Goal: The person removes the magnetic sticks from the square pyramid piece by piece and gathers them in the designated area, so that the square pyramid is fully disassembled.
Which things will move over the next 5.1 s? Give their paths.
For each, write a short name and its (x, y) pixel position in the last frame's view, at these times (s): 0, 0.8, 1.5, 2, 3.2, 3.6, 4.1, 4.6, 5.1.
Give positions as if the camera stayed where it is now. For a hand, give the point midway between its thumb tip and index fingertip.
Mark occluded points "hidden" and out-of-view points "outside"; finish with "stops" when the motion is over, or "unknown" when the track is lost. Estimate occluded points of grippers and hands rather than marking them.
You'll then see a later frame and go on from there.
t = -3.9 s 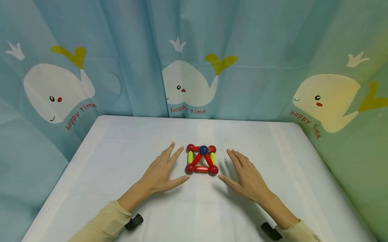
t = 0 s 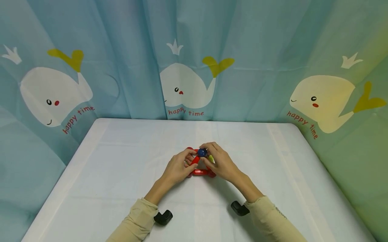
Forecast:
blue magnetic ball: (202, 153) (204, 154) (205, 155) (204, 158) (204, 162) (213, 159) (213, 159) (212, 161) (210, 161)
red and yellow magnetic stick-and-ball structure: (201, 163) (201, 164) (201, 166) (200, 168) (200, 172) (199, 171) stops
red magnetic stick: (195, 161) (195, 163) (194, 167) (194, 170) (194, 174) (193, 173) (193, 174) hidden hidden
left hand: (204, 160) (203, 161) (201, 158) (203, 158) (204, 162) (202, 162) (204, 163) (215, 171) (214, 171)
right hand: (208, 154) (211, 155) (211, 157) (210, 160) (211, 163) (220, 160) (218, 161) stops

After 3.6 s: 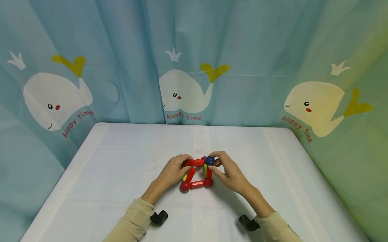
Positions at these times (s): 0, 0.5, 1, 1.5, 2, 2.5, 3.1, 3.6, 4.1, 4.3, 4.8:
blue magnetic ball: (210, 161) (210, 161) (209, 163) (207, 163) (208, 163) (209, 165) (210, 167) (221, 164) (233, 158) (239, 155) (247, 152)
red and yellow magnetic stick-and-ball structure: (196, 173) (197, 174) (196, 174) (194, 173) (191, 172) (188, 171) (187, 171) stops
red magnetic stick: (209, 173) (209, 173) (208, 174) (206, 175) (203, 174) (202, 174) (201, 175) (198, 172) stops
left hand: (199, 165) (201, 165) (213, 173) (212, 173) (210, 175) (210, 175) (210, 175) (207, 173) stops
right hand: (217, 162) (216, 163) (215, 164) (213, 165) (214, 165) (215, 167) (216, 168) (228, 165) (240, 158) (246, 155) (254, 152)

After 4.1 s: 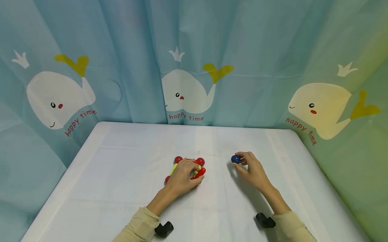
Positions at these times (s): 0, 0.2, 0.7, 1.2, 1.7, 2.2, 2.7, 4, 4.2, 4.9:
blue magnetic ball: (236, 159) (242, 157) (250, 154) stops
red and yellow magnetic stick-and-ball structure: (186, 171) (186, 172) (186, 171) (186, 172) (186, 171) (188, 172) (190, 173) (202, 168) stops
red magnetic stick: (200, 173) (200, 174) (200, 173) (200, 173) (201, 173) (202, 175) (200, 177) (192, 177) stops
left hand: (209, 174) (209, 174) (209, 174) (209, 174) (210, 174) (212, 176) (211, 179) (197, 178) stops
right hand: (243, 160) (249, 157) (257, 154) (258, 153) (249, 156) (214, 181) (205, 186) (209, 181) stops

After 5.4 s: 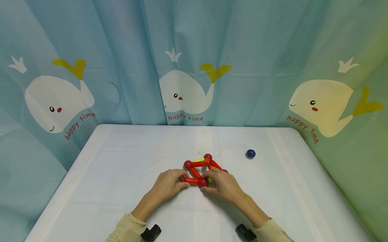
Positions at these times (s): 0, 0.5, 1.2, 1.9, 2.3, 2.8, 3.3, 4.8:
red and yellow magnetic stick-and-ball structure: (206, 170) (218, 168) (213, 173) (213, 173) (212, 172) (210, 172) stops
red magnetic stick: (191, 181) (171, 162) (159, 151) stops
red magnetic stick: (198, 164) (211, 161) (206, 166) (205, 166) (204, 167) (202, 167) (200, 169) (200, 172)
left hand: (196, 182) (176, 165) (164, 152) (164, 153) (165, 151) (182, 156) (198, 170) (208, 174)
right hand: (210, 184) (220, 182) (216, 187) (216, 187) (216, 187) (216, 186) (217, 187) (219, 189)

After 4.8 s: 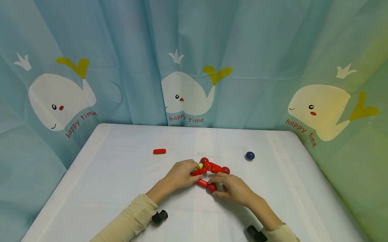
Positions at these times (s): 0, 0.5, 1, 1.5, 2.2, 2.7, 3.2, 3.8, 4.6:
red and yellow magnetic stick-and-ball structure: (208, 175) (208, 174) (211, 173) (212, 172) (215, 173) stops
red magnetic stick: (200, 172) (189, 170) (184, 174) (185, 175) (187, 176) (177, 172) (159, 161) stops
left hand: (207, 175) (199, 174) (193, 177) (195, 177) (196, 179) (186, 174) (167, 163) (168, 161) (179, 163)
right hand: (218, 190) (219, 189) (224, 188) (214, 183) (204, 179) (205, 181) stops

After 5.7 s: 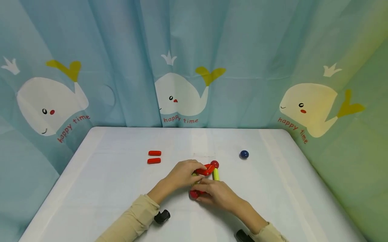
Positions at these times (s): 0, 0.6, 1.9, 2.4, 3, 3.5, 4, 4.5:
red and yellow magnetic stick-and-ball structure: (205, 179) (205, 179) (209, 179) (210, 177) (214, 175) stops
red magnetic stick: (201, 172) (199, 171) (188, 175) (185, 173) (171, 163) (161, 167) (153, 168) (153, 167)
left hand: (212, 174) (209, 172) (193, 177) (191, 174) (178, 167) (167, 170) (159, 170) (157, 169)
right hand: (202, 195) (203, 200) (202, 179) (202, 179) (206, 179) stops

